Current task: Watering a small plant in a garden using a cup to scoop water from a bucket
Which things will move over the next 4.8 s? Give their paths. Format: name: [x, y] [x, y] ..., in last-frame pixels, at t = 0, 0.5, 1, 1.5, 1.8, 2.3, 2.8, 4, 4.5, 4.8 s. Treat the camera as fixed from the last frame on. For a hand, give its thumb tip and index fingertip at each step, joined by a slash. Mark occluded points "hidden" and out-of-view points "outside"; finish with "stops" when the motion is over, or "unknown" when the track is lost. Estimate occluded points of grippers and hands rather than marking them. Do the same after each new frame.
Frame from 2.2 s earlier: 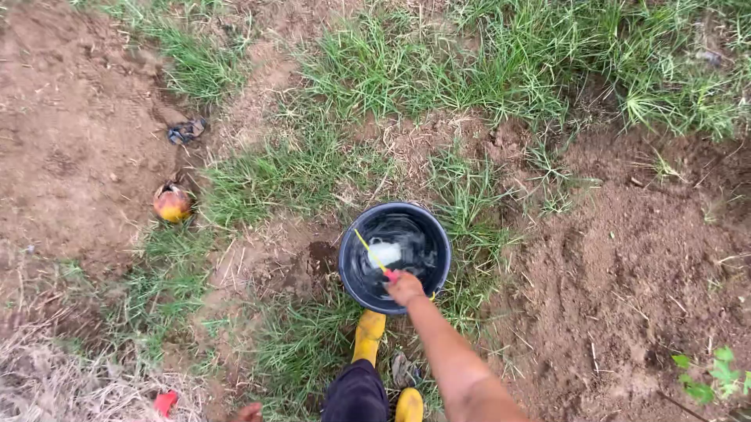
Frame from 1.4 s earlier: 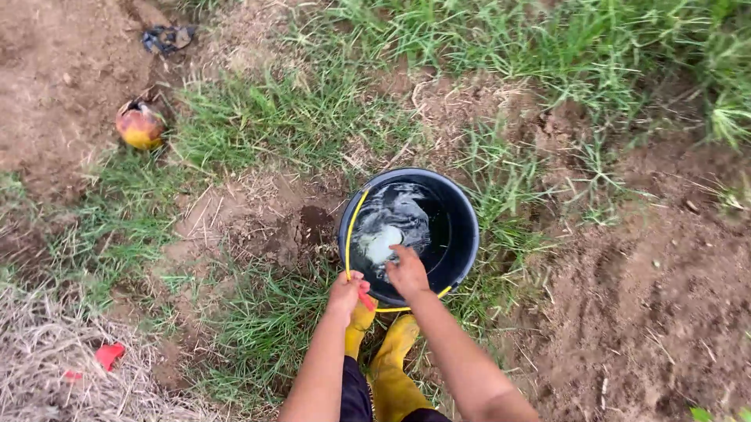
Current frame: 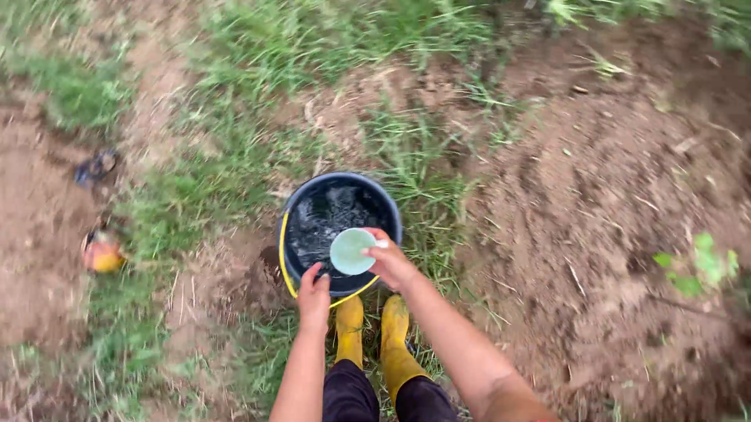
pale green plastic cup: [353, 251] [586, 373] outside outside outside outside outside outside outside outside
left hand: [325, 275]/[318, 264] [347, 301]/[348, 291] [429, 336]/[427, 319] [709, 385]/[686, 366] [750, 419]/[737, 409] outside/[749, 396] outside [745, 272]/[745, 266] [741, 261]/[739, 253] [730, 255]/[732, 243]
right hand: [364, 253]/[365, 231] [589, 377]/[577, 352] outside outside outside outside outside outside outside outside

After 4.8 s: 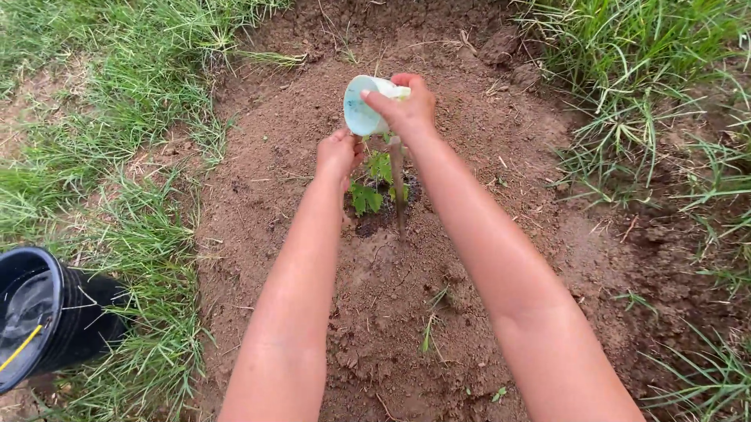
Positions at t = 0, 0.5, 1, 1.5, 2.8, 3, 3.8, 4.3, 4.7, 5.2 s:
pale green plastic cup: [371, 104] [374, 95] [406, 108] [418, 126] [346, 114] [364, 107] [445, 186] [496, 234] [414, 268] [271, 301]
left hand: [354, 137]/[355, 123] [358, 123]/[364, 116] [388, 124]/[393, 115] [408, 156]/[412, 158] [351, 141]/[356, 133] [371, 129]/[377, 132] [367, 123]/[371, 115] [251, 238]/[228, 213] [241, 341]/[234, 315] [183, 348]/[181, 347]
right hand: [366, 95]/[391, 82] [371, 93]/[394, 76] [405, 97]/[428, 79] [415, 125]/[437, 101] [340, 117]/[356, 82] [361, 107]/[379, 78] unknown

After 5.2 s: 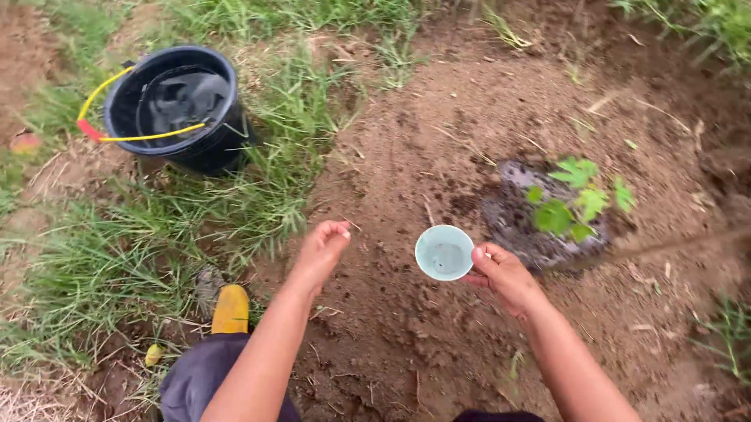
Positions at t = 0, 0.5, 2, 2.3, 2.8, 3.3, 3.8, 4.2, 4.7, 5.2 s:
pale green plastic cup: [445, 253] [174, 77] [151, 101] [324, 176] [581, 324] [651, 230] [630, 182] [646, 168] [659, 155] [727, 204]
left hand: [349, 238]/[347, 236] [258, 237]/[266, 224] [253, 224]/[254, 211] [326, 228]/[332, 221] [484, 273]/[487, 269] [495, 243]/[498, 236] [517, 196]/[517, 190] [590, 175]/[593, 169] [609, 166]/[621, 160] [670, 210]/[678, 211]
right hand: [472, 250]/[469, 260] [190, 81]/[202, 92] [175, 101]/[183, 105] [344, 188]/[348, 188] [613, 339]/[608, 340] [670, 241]/[674, 248] [642, 192]/[646, 198] [655, 184]/[658, 192] [664, 167]/[675, 180] [731, 218]/[743, 233]

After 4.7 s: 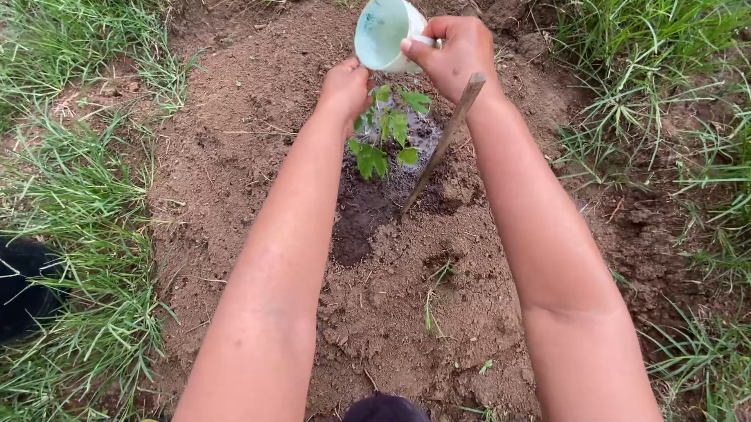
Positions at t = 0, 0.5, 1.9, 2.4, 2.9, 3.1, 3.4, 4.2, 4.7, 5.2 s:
pale green plastic cup: [390, 35] [468, 51] [342, 79] [336, 64] [419, 56] [452, 65] [491, 113] [472, 161] [529, 131] [395, 269]
left hand: [365, 72]/[376, 60] [439, 84]/[449, 81] [323, 118]/[330, 117] [318, 102]/[326, 96] [402, 89]/[405, 83] [420, 92]/[426, 88] [392, 120]/[403, 113] [288, 251]/[288, 240] [161, 337]/[158, 311] [111, 375]/[115, 348]
right hand: [403, 45]/[419, 53] [480, 62]/[496, 71] [363, 97]/[373, 88] [359, 78]/[371, 79] [439, 66]/[452, 68] [471, 73]/[482, 83] [497, 135]/[507, 127] [483, 177]/[489, 174] [510, 153]/[515, 149] [424, 263]/[422, 263]

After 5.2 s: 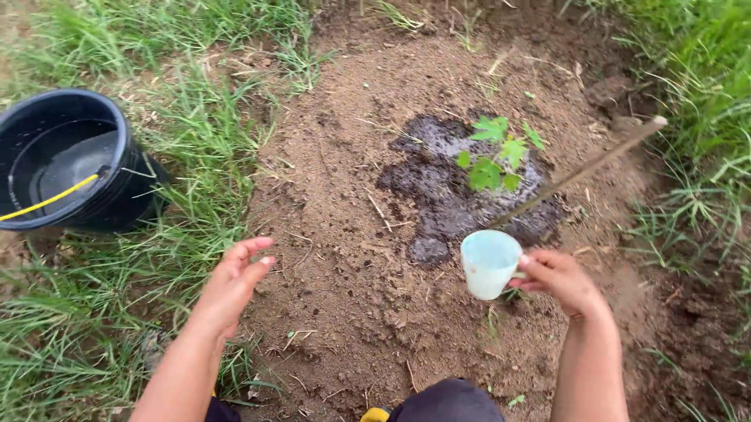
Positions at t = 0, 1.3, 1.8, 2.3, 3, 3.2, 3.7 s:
pale green plastic cup: [489, 263] [90, 154] [76, 188] outside [450, 263] [548, 279] [626, 168]
left hand: [272, 262]/[273, 244] outside [29, 251]/[20, 218] [49, 257]/[14, 221] [372, 267]/[387, 250] [452, 267]/[454, 254] [540, 137]/[539, 128]
right hand: [520, 263]/[514, 264] [89, 163]/[92, 163] [82, 181]/[85, 176] [20, 165]/[28, 162] [478, 283]/[472, 281] [585, 302]/[575, 299] [653, 185]/[653, 179]

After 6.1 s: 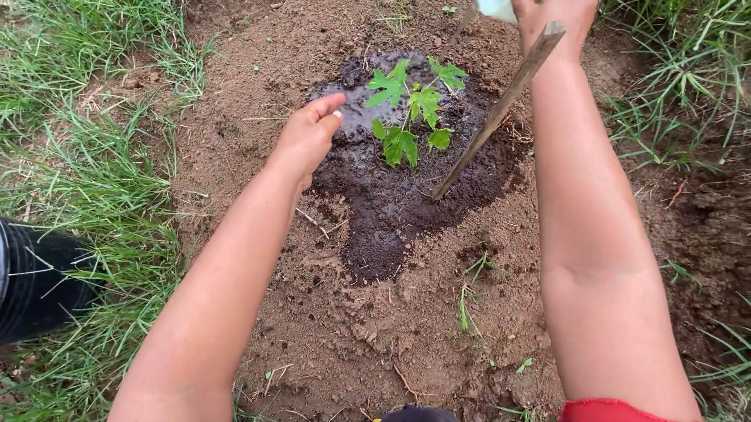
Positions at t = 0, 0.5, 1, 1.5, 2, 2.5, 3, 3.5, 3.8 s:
pale green plastic cup: hidden [577, 43] [562, 42] [558, 139] [528, 146] [540, 192] [140, 311] outside outside
left hand: [339, 120]/[346, 98] [312, 199]/[319, 171] [280, 288]/[286, 250] [207, 384]/[223, 336] [201, 373]/[213, 334] [177, 408]/[190, 357] outside/[94, 394] outside outside

